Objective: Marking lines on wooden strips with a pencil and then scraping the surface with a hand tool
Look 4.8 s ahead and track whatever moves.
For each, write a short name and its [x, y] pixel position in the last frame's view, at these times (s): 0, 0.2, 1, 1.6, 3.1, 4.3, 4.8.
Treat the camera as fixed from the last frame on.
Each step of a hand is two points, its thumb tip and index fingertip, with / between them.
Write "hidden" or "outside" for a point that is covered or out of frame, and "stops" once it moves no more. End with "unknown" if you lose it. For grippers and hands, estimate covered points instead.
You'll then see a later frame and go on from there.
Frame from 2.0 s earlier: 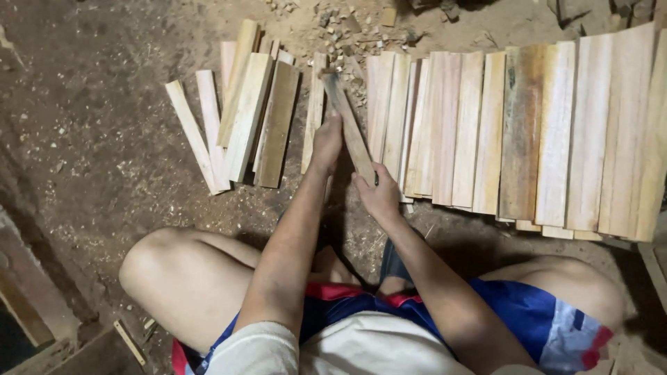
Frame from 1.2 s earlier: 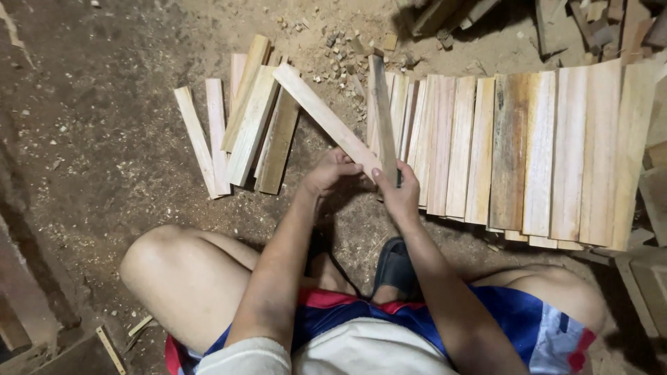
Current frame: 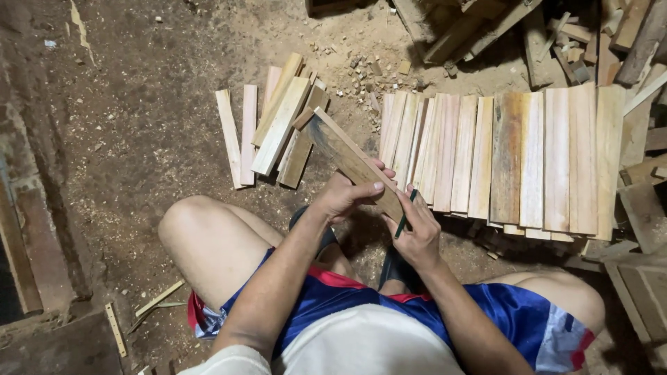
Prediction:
dark-stained wooden guide with end block: [352, 165] [351, 164] [353, 171] [333, 157] [352, 175] stops
dark green pencil: [405, 214] [405, 214] [426, 209] [447, 218] [410, 223] stops
pale pink wooden strip: [360, 152] [359, 152] [359, 158] [338, 148] [362, 158] stops
left hand: [384, 185]/[381, 164] [384, 185]/[381, 165] [387, 197]/[385, 173] [361, 171]/[354, 145] [384, 199]/[386, 163] [380, 193]/[386, 157] [380, 194]/[385, 159]
right hand: [383, 215]/[397, 192] [385, 212]/[398, 192] [413, 193]/[398, 195] [438, 201]/[426, 198] [384, 224]/[396, 204] stops

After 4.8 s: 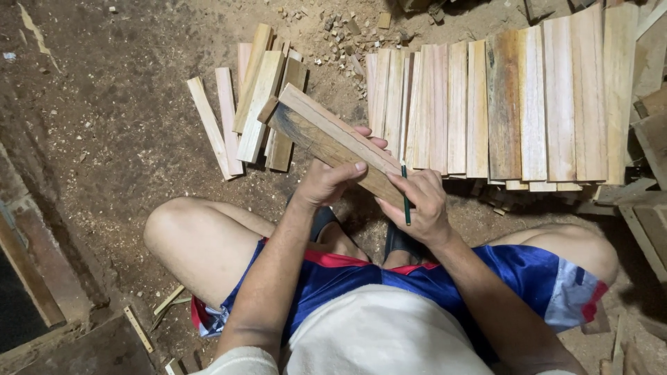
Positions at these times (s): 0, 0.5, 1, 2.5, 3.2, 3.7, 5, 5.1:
dark-stained wooden guide with end block: [333, 152] [353, 168] [326, 153] [372, 138] [368, 133] [398, 92] [335, 118] [326, 127]
dark green pencil: [405, 193] [387, 140] [399, 168] [412, 152] [399, 148] [408, 147] [366, 159] [358, 166]
pale pink wooden strip: [342, 130] [343, 118] [336, 127] [398, 116] [387, 105] [373, 100] stops
left hand: [364, 169]/[366, 130] [375, 196]/[380, 172] [364, 170]/[363, 127] [384, 134]/[388, 121] [378, 133]/[378, 123] [356, 106]/[365, 121] [290, 129]/[280, 122] [268, 133]/[249, 124]
right hand: [380, 198]/[389, 175] [366, 120]/[347, 119] [381, 155]/[368, 156] [403, 149]/[408, 144] [392, 138]/[397, 135] [384, 138]/[401, 132] [346, 164]/[363, 146] [338, 172]/[354, 152]

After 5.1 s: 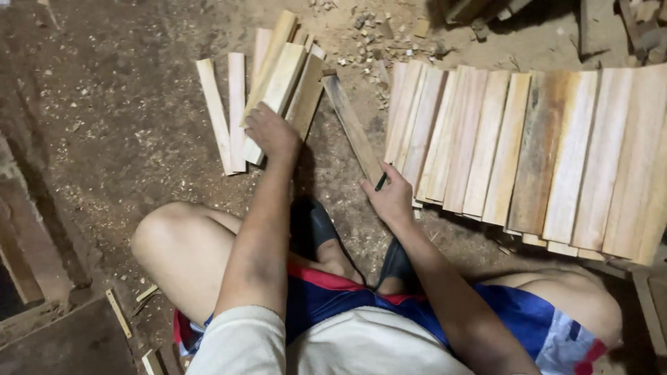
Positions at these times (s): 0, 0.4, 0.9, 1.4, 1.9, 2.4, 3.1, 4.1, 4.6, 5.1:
dark-stained wooden guide with end block: [353, 131] [355, 130] [402, 102] [339, 161] [334, 162] [327, 158] [354, 171] [373, 186] [359, 172] [351, 178]
dark green pencil: [382, 180] [382, 180] [422, 179] [408, 215] [407, 214] [405, 212] [440, 213] [434, 201] [439, 230] [418, 237]
wide pale yellow wooden strip: [274, 102] [290, 109] [314, 125] [326, 168] [347, 143] [341, 144] [366, 149] [379, 158] [368, 152] [366, 154]
left hand: [285, 121]/[266, 110] [301, 138]/[278, 133] [342, 138]/[330, 101] [386, 206]/[380, 161] [382, 207]/[377, 164] [378, 202]/[370, 166] [393, 212]/[392, 180] [405, 233]/[408, 202] [396, 205]/[393, 157] [397, 221]/[401, 171]
right hand: [359, 184]/[379, 163] [355, 182]/[377, 163] [393, 173]/[418, 148] [373, 214]/[396, 191] [377, 215]/[398, 194] [380, 213]/[397, 195] [415, 185]/[396, 188] [413, 172]/[390, 166] [395, 234]/[426, 205] [386, 233]/[404, 215]

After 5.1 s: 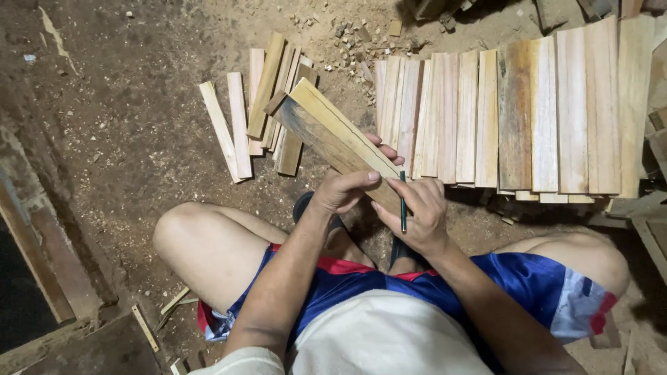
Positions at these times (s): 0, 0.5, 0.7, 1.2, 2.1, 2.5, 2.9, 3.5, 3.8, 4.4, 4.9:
dark-stained wooden guide with end block: [336, 152] [335, 153] [327, 153] [313, 150] [337, 156] [299, 142] [366, 177] [340, 148] [373, 128] [338, 156] [330, 153]
dark green pencil: [403, 200] [402, 202] [404, 199] [407, 201] [411, 171] [438, 195] [399, 136] [404, 195] [421, 197] [400, 211] [426, 197]
wide pale yellow wooden strip: [346, 131] [346, 132] [340, 132] [324, 129] [347, 136] [314, 124] [358, 120] [347, 131] [344, 138] [354, 137] [345, 135]
left hand: [378, 178]/[375, 138] [378, 178]/[375, 138] [369, 173]/[366, 132] [353, 163]/[347, 124] [376, 184]/[376, 142] [336, 157]/[331, 116] [399, 209]/[397, 176] [366, 152]/[366, 139] [354, 156]/[361, 136] [367, 177]/[367, 124] [352, 167]/[354, 118]
right hand: [375, 203]/[387, 181] [376, 204]/[388, 182] [373, 205]/[387, 180] [377, 209]/[392, 181] [401, 152]/[382, 154] [426, 182]/[414, 188] [386, 112]/[364, 116] [376, 202]/[391, 178] [391, 193]/[411, 174] [372, 211]/[387, 191] [406, 182]/[399, 189]

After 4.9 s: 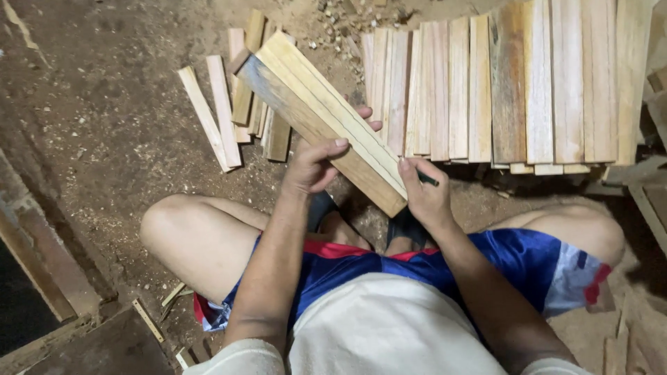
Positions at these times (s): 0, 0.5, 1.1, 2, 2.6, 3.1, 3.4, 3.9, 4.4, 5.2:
dark-stained wooden guide with end block: [319, 135] [316, 136] [322, 134] [347, 146] [345, 145] [340, 144] [341, 144] [343, 145] [350, 155] [307, 134]
dark green pencil: [421, 175] [424, 164] [453, 140] [419, 131] [434, 153] [429, 151] [427, 150] [454, 132] [381, 139] [443, 173]
wide pale yellow wooden strip: [333, 116] [332, 117] [339, 108] [357, 117] [360, 124] [356, 121] [354, 122] [360, 122] [363, 123] [323, 108]
left hand: [342, 148]/[341, 96] [344, 153]/[341, 132] [366, 154]/[352, 133] [387, 167]/[378, 146] [379, 174]/[376, 150] [376, 173]/[374, 153] [375, 167]/[371, 151] [377, 171]/[373, 149] [388, 179]/[387, 159] [347, 152]/[340, 132]
right hand: [400, 161]/[393, 169] [403, 149]/[394, 160] [444, 124]/[441, 108] [403, 118]/[391, 108] [417, 137]/[414, 141] [412, 135]/[409, 139] [412, 134]/[408, 140] [443, 116]/[432, 103] [360, 120]/[350, 142] [432, 161]/[419, 168]

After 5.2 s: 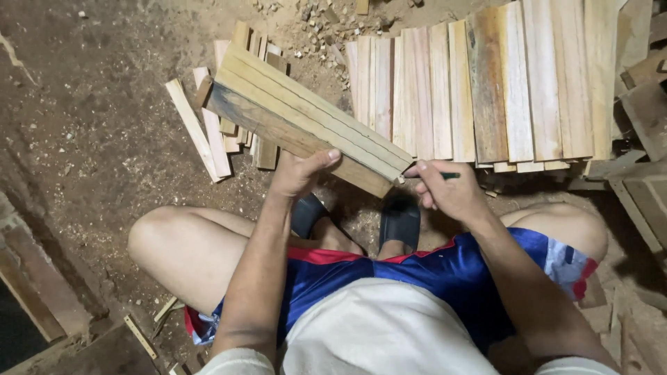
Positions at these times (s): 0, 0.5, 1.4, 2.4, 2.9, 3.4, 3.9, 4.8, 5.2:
dark-stained wooden guide with end block: [297, 141] [352, 165] [356, 134] [328, 121] [336, 116] [343, 103] [346, 92] [310, 108] [308, 109]
dark green pencil: [431, 176] [367, 124] [409, 135] [363, 160] [365, 162] [373, 156] [386, 150] [369, 164] [371, 166]
wide pale yellow wooden strip: [313, 115] [364, 131] [390, 109] [388, 103] stops
wide tan-brown wooden strip: [271, 111] [271, 111] [271, 111] [271, 111] [271, 111] [280, 106] [300, 112] [303, 113] [305, 108]
left hand: [338, 157]/[330, 138] [387, 197]/[388, 171] [376, 142]/[373, 132] [316, 102]/[325, 115] [263, 147]/[256, 146] [299, 152]/[294, 142] [325, 129]/[317, 106] [339, 137]/[328, 113] [337, 139]/[328, 114]
right hand: [421, 164]/[409, 172] [354, 104]/[338, 112] [401, 125]/[406, 122] [340, 158]/[352, 152] [345, 158]/[355, 159] [350, 150]/[361, 148] [354, 156]/[376, 130] [343, 170]/[361, 149] [344, 175]/[362, 151]

